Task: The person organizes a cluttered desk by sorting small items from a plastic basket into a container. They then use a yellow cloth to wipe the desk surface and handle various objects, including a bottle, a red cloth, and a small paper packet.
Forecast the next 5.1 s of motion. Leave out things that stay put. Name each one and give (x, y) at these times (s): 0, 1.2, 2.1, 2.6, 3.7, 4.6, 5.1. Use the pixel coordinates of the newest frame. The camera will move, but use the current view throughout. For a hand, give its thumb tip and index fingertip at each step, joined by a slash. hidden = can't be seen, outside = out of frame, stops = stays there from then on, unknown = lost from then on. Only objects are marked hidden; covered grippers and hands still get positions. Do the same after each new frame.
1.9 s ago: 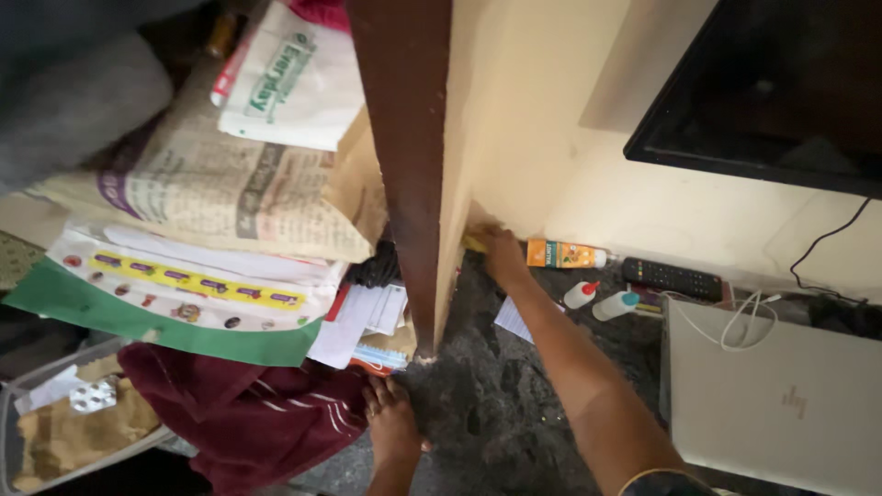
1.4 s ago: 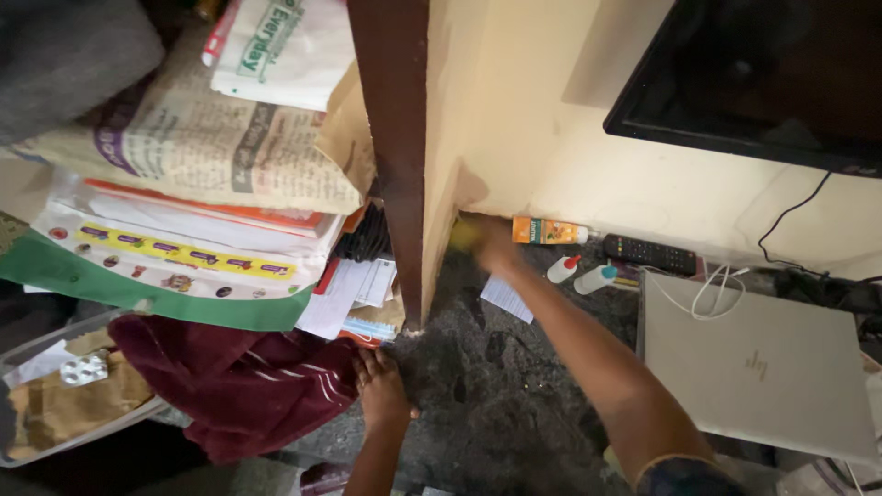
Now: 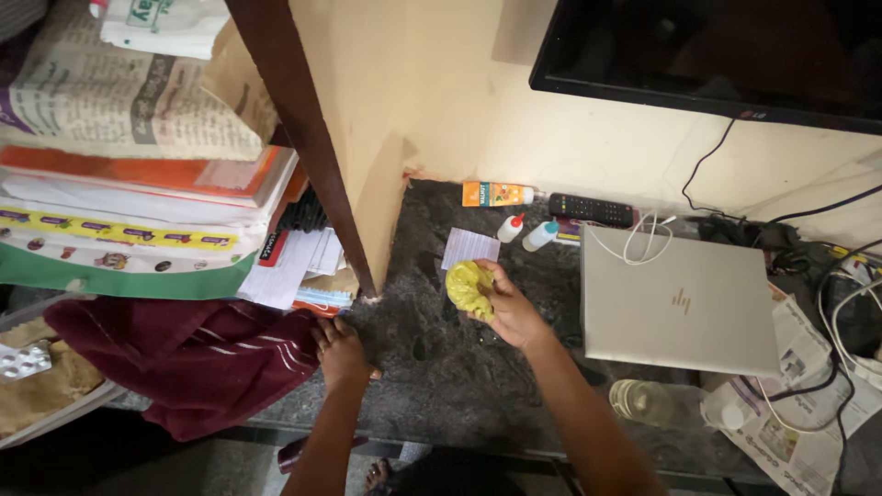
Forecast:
crumpled yellow cloth: (469, 287) (416, 302) (383, 352) (386, 349) (382, 358) (404, 345) (407, 344)
small lined paper slip: (470, 249) (470, 249) (443, 231) (426, 183) (443, 316) (470, 375) (486, 377)
left hand: (376, 372)/(332, 316) (379, 359)/(338, 313) (366, 368)/(368, 348) (369, 367)/(368, 346) (363, 379)/(365, 356) (406, 370)/(415, 372) (409, 370)/(426, 364)
right hand: (479, 288)/(474, 265) (430, 317)/(428, 310) (428, 264)/(444, 235) (408, 207)/(416, 182) (466, 323)/(458, 320) (504, 368)/(488, 346) (523, 368)/(511, 332)

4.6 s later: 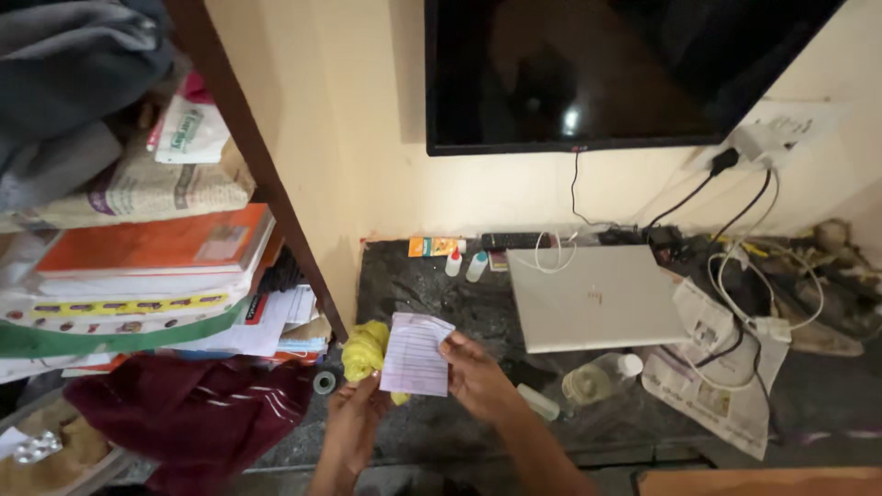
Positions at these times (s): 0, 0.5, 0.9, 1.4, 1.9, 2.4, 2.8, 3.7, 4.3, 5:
crumpled yellow cloth: (367, 354) (362, 339) (400, 340) (404, 334) (380, 322) (379, 333) (406, 315) (394, 319) (395, 345) (384, 375)
small lined paper slip: (416, 354) (425, 349) (441, 350) (442, 345) (431, 341) (442, 351) (421, 338) (426, 329) (406, 375) (393, 401)
left hand: (372, 375)/(379, 376) (367, 359)/(380, 353) (396, 367)/(392, 353) (396, 357)/(384, 354) (387, 343)/(386, 323) (385, 353)/(379, 342) (403, 353)/(399, 327) (397, 345)/(385, 340) (386, 379)/(393, 372) (379, 410)/(383, 412)
right hand: (443, 344)/(429, 332) (453, 336)/(443, 316) (455, 335)/(448, 315) (459, 340)/(453, 329) (449, 350)/(450, 334) (450, 352)/(462, 321) (429, 339)/(438, 325) (418, 350)/(419, 326) (415, 374)/(420, 342) (404, 404)/(410, 370)

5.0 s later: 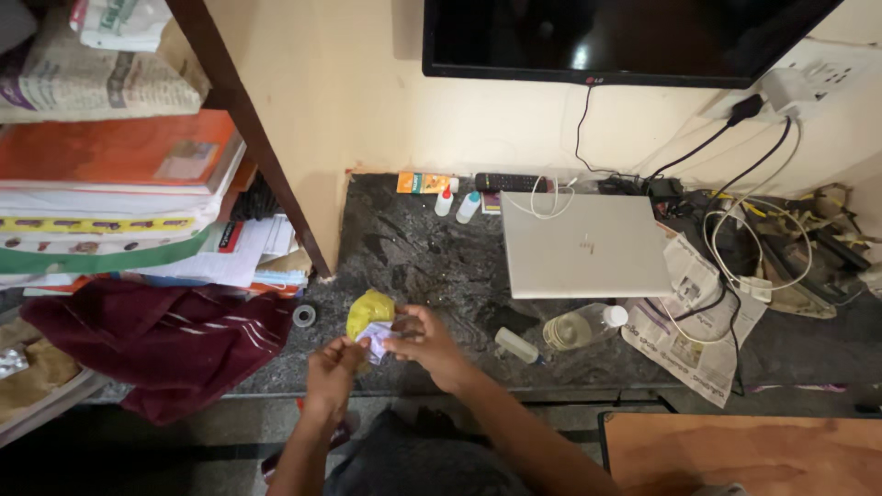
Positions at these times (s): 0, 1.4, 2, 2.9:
crumpled yellow cloth: (369, 314) (300, 334) (288, 372) (301, 329)
small lined paper slip: (376, 340) (315, 359) (305, 391) (316, 353)
left hand: (362, 347)/(366, 349) (302, 366)/(305, 370) (297, 359)/(294, 370) (302, 359)/(305, 361)
right hand: (388, 344)/(396, 311) (435, 295)/(436, 281) (415, 269)/(417, 247) (406, 270)/(399, 264)

